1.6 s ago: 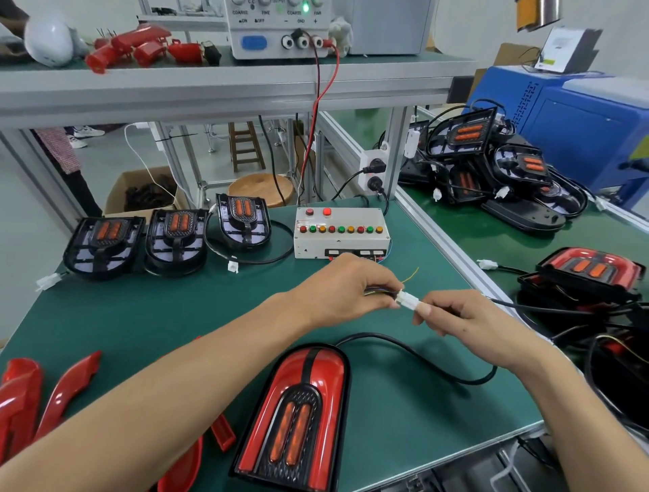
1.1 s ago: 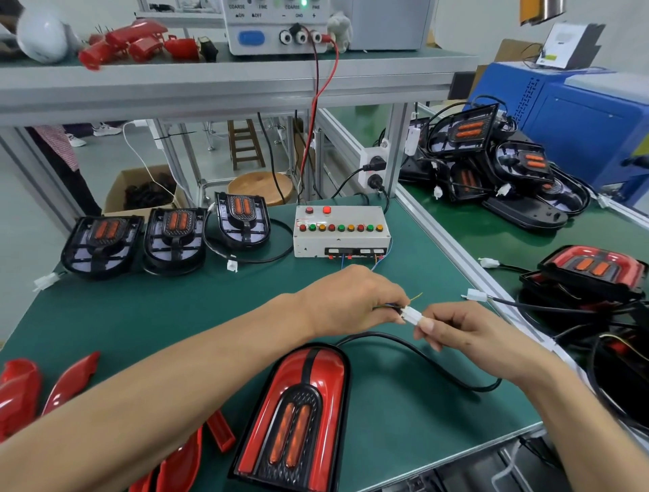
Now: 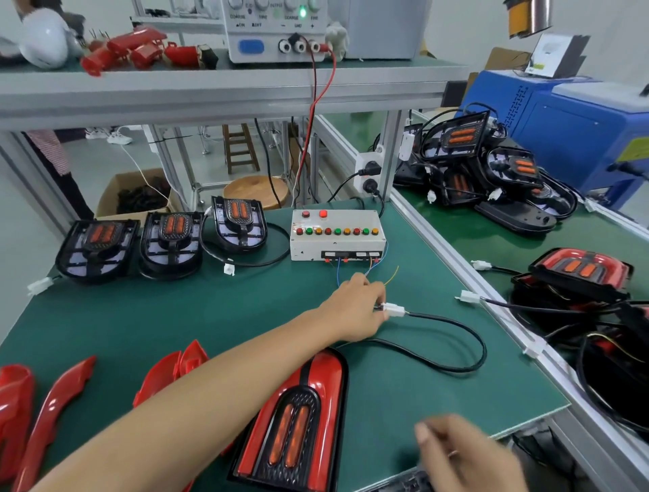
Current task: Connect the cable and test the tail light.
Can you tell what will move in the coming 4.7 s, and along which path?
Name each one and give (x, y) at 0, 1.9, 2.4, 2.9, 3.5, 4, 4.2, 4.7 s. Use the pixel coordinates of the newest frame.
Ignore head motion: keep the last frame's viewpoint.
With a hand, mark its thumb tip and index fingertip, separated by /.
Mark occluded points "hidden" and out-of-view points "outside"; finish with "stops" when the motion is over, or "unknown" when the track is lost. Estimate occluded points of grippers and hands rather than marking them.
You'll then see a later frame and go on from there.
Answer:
red tail light with cable: (295, 421) (341, 302) (329, 327) (336, 316) (340, 312) stops
right hand: (417, 437)/(420, 437) (366, 344)/(339, 339) (349, 364)/(339, 339) (365, 349)/(346, 329) (369, 343)/(350, 326) (372, 348)/(351, 330) stops

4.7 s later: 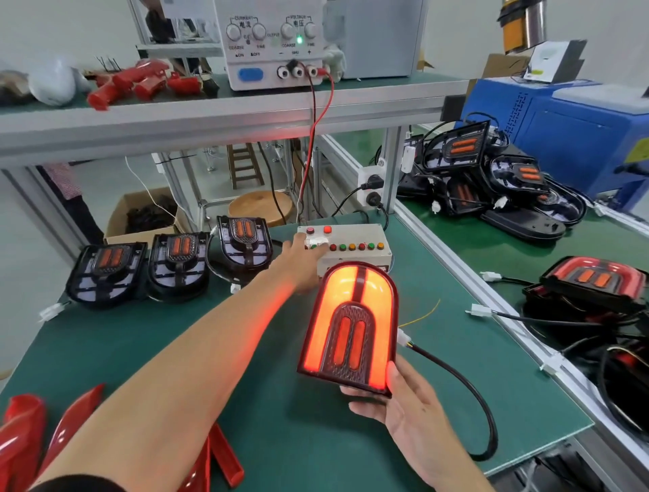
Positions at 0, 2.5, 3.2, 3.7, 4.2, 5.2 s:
red tail light with cable: (351, 329) (357, 326) (300, 416) stops
coloured test wires with white connector: (401, 336) (401, 336) (367, 368) (375, 354) (373, 345) (372, 326)
left hand: (322, 277)/(326, 240) (364, 259)/(369, 254) (366, 382)/(381, 364) (386, 364)/(386, 348) (369, 346)/(374, 345) (363, 323)/(367, 308)
right hand: (384, 370)/(361, 353) (389, 360)/(364, 351) (334, 417)/(323, 421) (347, 433)/(360, 415) (377, 347)/(404, 366) (405, 343)/(411, 374)

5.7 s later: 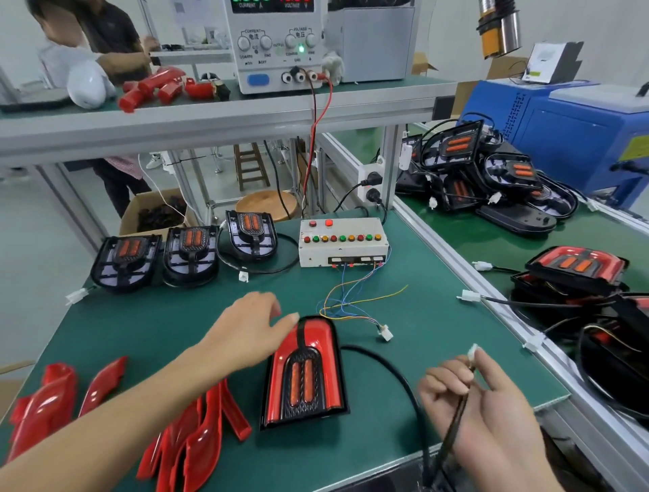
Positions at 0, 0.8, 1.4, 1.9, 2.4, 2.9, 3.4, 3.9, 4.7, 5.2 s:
red tail light with cable: (304, 373) (317, 371) hidden hidden hidden (645, 249) (648, 269) (635, 270) outside (635, 254)
left hand: (297, 313)/(278, 319) (303, 355)/(304, 372) unknown
right hand: (470, 343)/(471, 366) (370, 329)/(364, 330) unknown

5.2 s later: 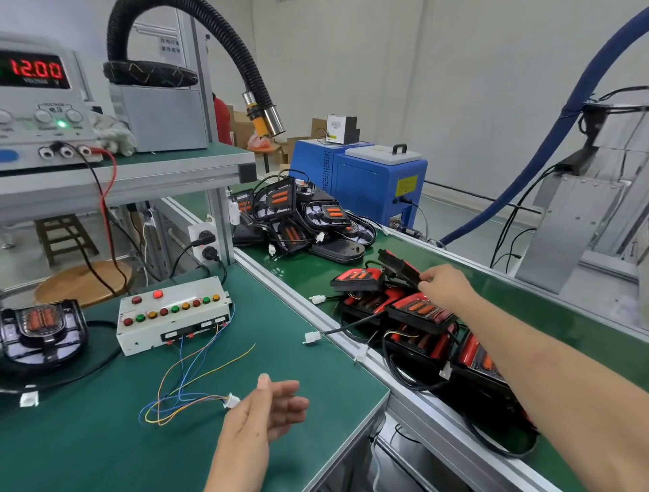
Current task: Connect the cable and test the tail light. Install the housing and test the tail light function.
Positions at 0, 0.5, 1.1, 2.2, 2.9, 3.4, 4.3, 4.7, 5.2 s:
red tail light with cable: (400, 269) (380, 264) (387, 271) hidden hidden hidden hidden hidden hidden
black tail light base with cable: (43, 335) (43, 335) (43, 335) (43, 335) (18, 344) outside outside outside outside
left hand: (264, 378)/(300, 390) (246, 386)/(283, 398) (238, 395)/(275, 406) (2, 364)/outside outside outside outside outside outside
right hand: (425, 285)/(422, 285) (375, 276)/(387, 262) (399, 280)/(404, 270) outside outside (88, 484)/outside (184, 431)/(173, 465) (170, 421)/(182, 462) (193, 406)/(212, 431)

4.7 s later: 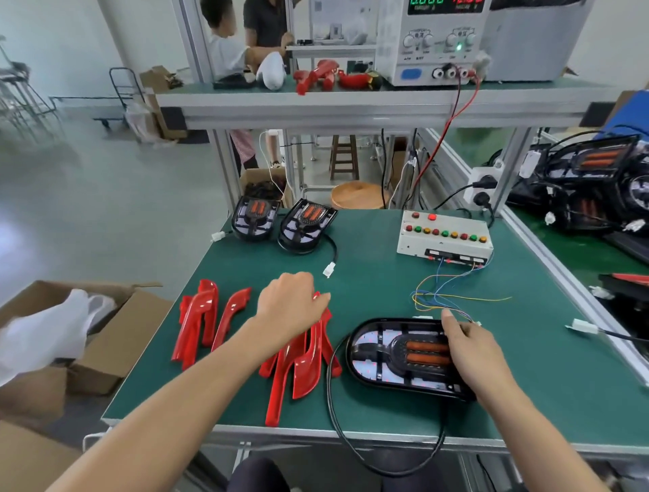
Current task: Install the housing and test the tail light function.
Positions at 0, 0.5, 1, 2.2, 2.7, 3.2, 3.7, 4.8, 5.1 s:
black tail light base with cable: (409, 357) (436, 351) (436, 351) (420, 347) (423, 351) (421, 349) (421, 350) (425, 340) (423, 337)
curved red lens cover: (309, 360) (303, 342) (404, 277) (387, 316) (396, 331) (397, 331) (393, 336) (400, 325) (399, 323)
left hand: (324, 291)/(305, 300) (311, 279)/(292, 292) (434, 312)/(436, 294) (395, 382)/(360, 281) (393, 391)/(385, 303) (394, 394)/(385, 304) (390, 398)/(380, 312) (379, 302)/(385, 305) (380, 304)/(388, 298)
right hand: (444, 308)/(439, 342) (474, 307)/(471, 336) (429, 278)/(424, 302) (420, 326)/(414, 318) (443, 328)/(437, 309) (452, 320)/(436, 331) (451, 323)/(438, 313) (461, 321)/(444, 310) (460, 316)/(441, 305)

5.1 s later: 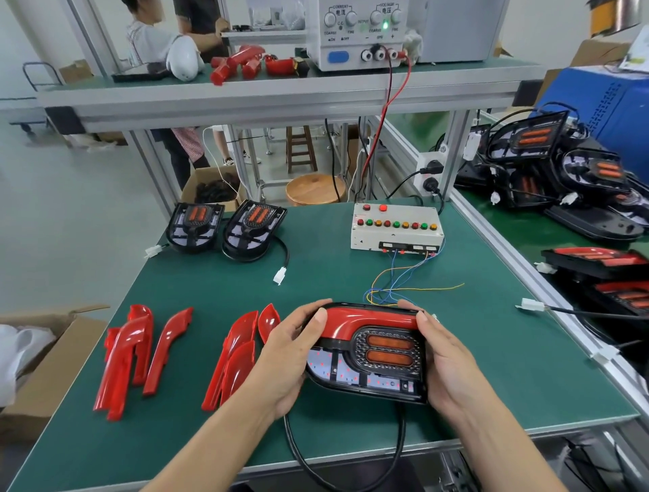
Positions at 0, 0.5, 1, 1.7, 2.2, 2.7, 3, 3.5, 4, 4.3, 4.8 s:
black tail light base with cable: (367, 355) (365, 355) (367, 357) (365, 359) (365, 358) (361, 358) (359, 356) (357, 358) (352, 359) stops
curved red lens cover: (361, 320) (359, 321) (361, 324) (357, 325) (357, 325) (354, 324) (352, 322) (347, 323) (345, 324) (339, 324) (338, 324)
left hand: (327, 315)/(337, 305) (327, 316)/(334, 302) (334, 321)/(341, 318) (328, 319)/(341, 324) (330, 322)/(341, 324) (324, 318)/(335, 322) (321, 317)/(333, 322) (317, 315)/(331, 324) (315, 314)/(328, 325) (329, 327)/(323, 321) (327, 331)/(322, 324)
right hand: (412, 315)/(394, 304) (412, 317)/(393, 306) (408, 316)/(389, 312) (406, 319)/(387, 313) (403, 314)/(383, 318) (399, 314)/(380, 321) (396, 314)/(380, 310) (393, 317)/(378, 312) (389, 321)/(377, 324) (388, 321)/(374, 320) (393, 317)/(372, 318)

